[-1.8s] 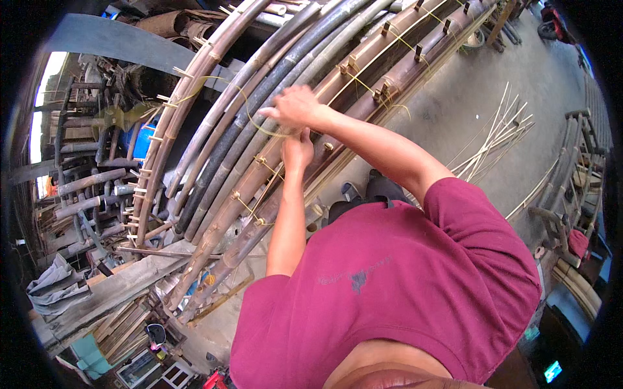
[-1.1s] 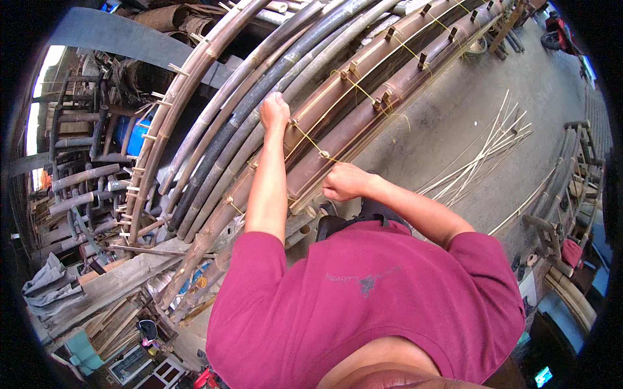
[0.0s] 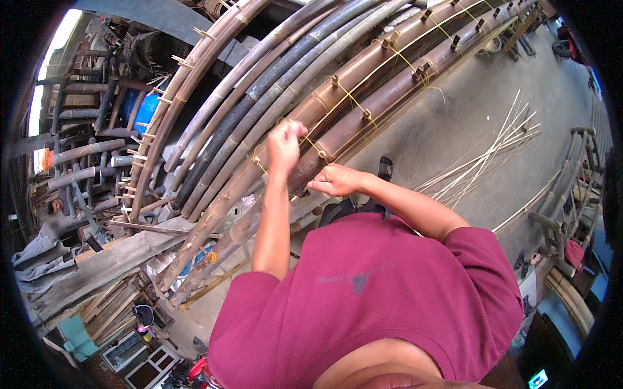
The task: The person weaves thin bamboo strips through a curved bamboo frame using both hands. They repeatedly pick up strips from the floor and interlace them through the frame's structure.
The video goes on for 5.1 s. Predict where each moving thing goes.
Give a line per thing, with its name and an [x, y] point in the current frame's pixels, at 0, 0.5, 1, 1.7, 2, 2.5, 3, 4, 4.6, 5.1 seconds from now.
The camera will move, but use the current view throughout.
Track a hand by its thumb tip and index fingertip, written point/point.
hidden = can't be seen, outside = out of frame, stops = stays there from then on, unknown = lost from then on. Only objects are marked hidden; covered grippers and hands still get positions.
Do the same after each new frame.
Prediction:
thin bamboo strip: hidden hidden hidden hidden hidden [468, 167] [456, 170] [545, 146] [525, 24] [476, 3]
yellow cord: [261, 167] [261, 167] [236, 176] [268, 172] [280, 187] hidden hidden hidden hidden hidden
left hand: [296, 125]/[301, 125] [247, 134]/[246, 133] [272, 177]/[272, 171] [249, 123]/[250, 123] [283, 92]/[279, 81] [446, 183]/[447, 175] [446, 192]/[446, 191] [460, 153]/[455, 149] [484, 68]/[478, 70] [406, 49]/[396, 52]
right hand: [313, 185]/[330, 189] [292, 216]/[291, 220] [239, 160]/[250, 150] [291, 190]/[299, 204] [406, 172]/[402, 181] [440, 187]/[435, 191] [447, 170]/[446, 171] [544, 147]/[545, 148] [530, 15]/[527, 12] [482, 16]/[475, 21]

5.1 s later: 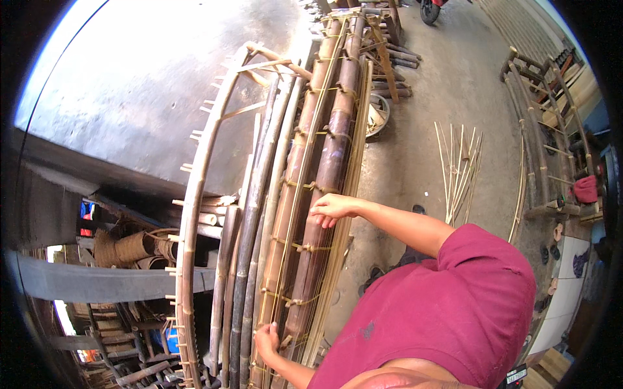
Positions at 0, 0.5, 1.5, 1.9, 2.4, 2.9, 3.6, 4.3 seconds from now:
thin bamboo strip: [295, 209] [326, 103] [332, 58] [326, 65] [326, 52] [330, 44] [334, 35] hidden
yellow cord: hidden hidden [346, 32] [323, 35] [345, 23] [345, 19] [345, 19] hidden
yellow cord: hidden hidden [344, 23] [344, 23] [344, 23] [345, 24] [337, 18] [360, 18]
left hand: [273, 324]/[271, 326] [331, 99]/[322, 99] [340, 46]/[337, 50] [344, 52]/[339, 56] [338, 42]/[339, 45] [329, 36]/[329, 40] [344, 30]/[345, 33] [305, 53]/[300, 60]
right hand: [313, 210]/[315, 217] [399, 137]/[398, 145] [365, 52]/[365, 58] [325, 45]/[327, 50] [367, 44]/[373, 47] [370, 33]/[368, 37] [349, 14]/[354, 18] [365, 58]/[366, 67]

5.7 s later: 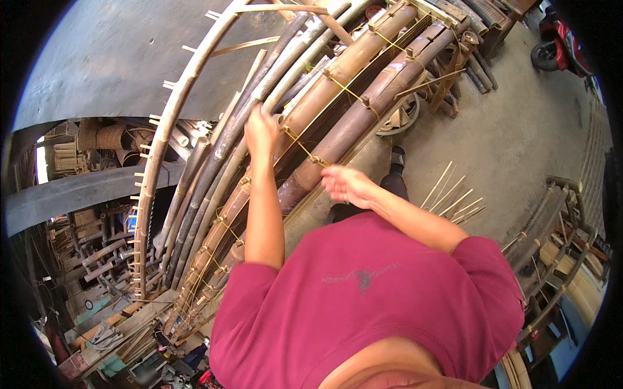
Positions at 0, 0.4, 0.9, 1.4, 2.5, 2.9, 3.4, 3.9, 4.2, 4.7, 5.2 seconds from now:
thin bamboo strip: [280, 160] [249, 198] [295, 138] [295, 138] [295, 138] [216, 256] [239, 219] [223, 248] [237, 229] [245, 217] [240, 221]
yellow cord: [300, 144] [277, 138] [298, 149] [293, 150] [293, 150] [293, 150] hidden hidden hidden hidden hidden
yellow cord: hidden hidden hidden hidden [245, 239] [196, 236] [239, 236] [233, 232] stops
left hand: [271, 109]/[266, 107] [291, 139]/[290, 135] [256, 107]/[263, 107] [248, 188]/[246, 182] [235, 157]/[237, 152] [238, 223]/[234, 216] [228, 225]/[232, 222] [206, 206]/[206, 198] [230, 252]/[224, 245] [218, 251]/[221, 249] [195, 227]/[193, 220]
right hand: [331, 170]/[324, 174] [255, 125]/[272, 119] [309, 198]/[325, 197] [300, 193]/[290, 198] [268, 267]/[266, 260] [196, 249]/[205, 255] [254, 267]/[266, 264] [244, 288]/[245, 282] [209, 274]/[212, 280] [228, 292]/[238, 289] [252, 284]/[258, 279]

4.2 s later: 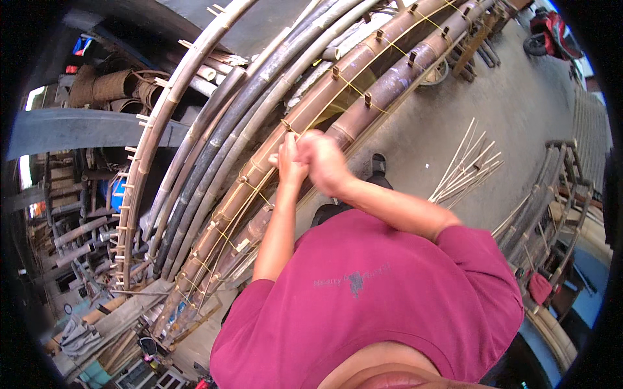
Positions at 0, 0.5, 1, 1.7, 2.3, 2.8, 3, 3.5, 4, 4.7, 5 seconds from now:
thin bamboo strip: [310, 126] [303, 132] [275, 156] [275, 156] [296, 136] [276, 160] [276, 160] [252, 186] [254, 189] [236, 215] [232, 213]
yellow cord: hidden hidden hidden hidden hidden hidden hidden [199, 273] [199, 273] [204, 268] [165, 284]
yellow cord: [304, 131] [307, 147] [298, 139] [300, 140] [300, 140] [300, 140] [300, 140] hidden hidden hidden hidden
yellow cord: [258, 193] [258, 193] [258, 193] [258, 193] [236, 191] [260, 200] [255, 197] [253, 199] [253, 199] [253, 199] hidden
left hand: [307, 147]/[297, 138] [294, 137]/[294, 140] [264, 102]/[258, 97] [214, 239]/[213, 236] [258, 183]/[254, 177] [240, 168]/[248, 168] [229, 147]/[231, 145] [231, 227]/[228, 221] [226, 223]/[229, 220] [191, 242]/[192, 239] [207, 255]/[205, 248]
right hand: [306, 140]/[305, 155] [314, 194]/[328, 190] [329, 200]/[337, 194] [290, 238]/[291, 228] [211, 183]/[230, 176] [273, 236]/[287, 236] [279, 244]/[282, 238] [202, 263]/[207, 263] [242, 277]/[255, 271] [229, 270]/[228, 274] [172, 276]/[182, 273]

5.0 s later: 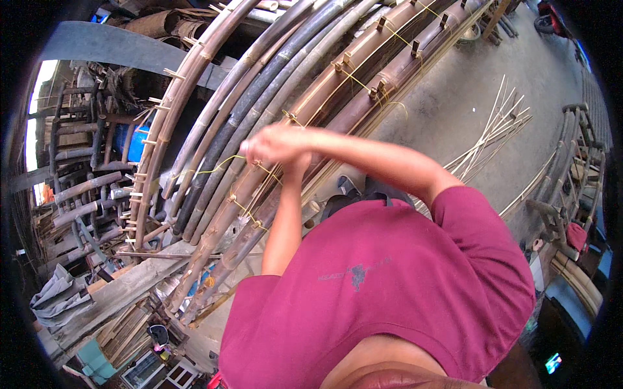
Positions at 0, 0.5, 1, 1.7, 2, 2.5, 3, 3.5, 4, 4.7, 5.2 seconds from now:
thin bamboo strip: [350, 75] [353, 77] [355, 75] [330, 93] [338, 98] [338, 98] [321, 114] [314, 118] hidden hidden hidden
thin bamboo strip: hidden hidden hidden hidden hidden hidden hidden hidden [472, 206] [456, 189] [486, 189]
yellow cord: [245, 211] [245, 211] [245, 211] [245, 211] [247, 209] [250, 205] [233, 212] [246, 207] [375, 199] hidden hidden
yellow cord: [270, 173] [270, 173] [270, 173] [230, 194] [275, 176] [271, 176] [271, 176] [271, 176] hidden hidden hidden
yellow cord: [234, 159] [314, 135] [309, 132] [309, 132] [309, 132] [309, 132] [309, 132] [309, 132] hidden hidden hidden
left hand: [304, 130]/[298, 125] [299, 126]/[302, 128] [259, 107]/[256, 104] [268, 172]/[269, 169] [243, 141]/[253, 139] [223, 188]/[224, 184] [248, 205]/[253, 199] [209, 160]/[215, 157] [364, 120]/[368, 106] [438, 192]/[437, 188] [436, 194]/[433, 189]
right hand: [248, 148]/[260, 155] [320, 181]/[331, 181] [311, 217]/[307, 211] [232, 176]/[254, 184] [285, 217]/[297, 217] [273, 232]/[271, 234] [210, 200]/[224, 197] [264, 249]/[275, 241] [415, 175]/[411, 185] [445, 198]/[442, 200] [468, 206]/[466, 207]

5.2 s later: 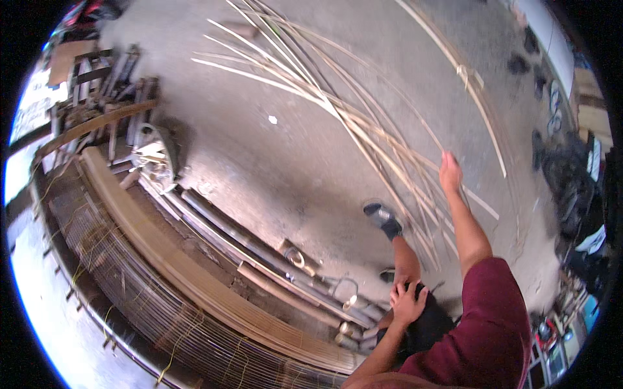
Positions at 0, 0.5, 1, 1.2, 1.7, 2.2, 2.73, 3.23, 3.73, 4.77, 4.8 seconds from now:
thin bamboo strip: [414, 110] [102, 234] outside outside [115, 380] [32, 254] [42, 230] [47, 290] [54, 294] [44, 260] [43, 260]
yellow cord: hidden hidden hidden hidden hidden hidden [41, 221] [43, 253] [32, 223] stops
yellow cord: hidden hidden hidden hidden hidden hidden [34, 196] [34, 196] [34, 196] [40, 215] [37, 216]
left hand: [426, 289]/[418, 280] [273, 336]/[269, 314] outside outside [134, 369]/[134, 367] [54, 237]/[58, 238] [57, 223]/[62, 223] [50, 222]/[53, 223] [49, 233]/[52, 229] [43, 195]/[49, 195] [43, 196]/[48, 196]
right hand: [444, 156]/[445, 155] [200, 207]/[183, 180] outside outside [82, 261]/[90, 265] [54, 184]/[58, 188] [48, 197]/[52, 200] [55, 249]/[59, 237] [43, 215]/[46, 201] [37, 225]/[40, 218] [33, 229]/[36, 222]

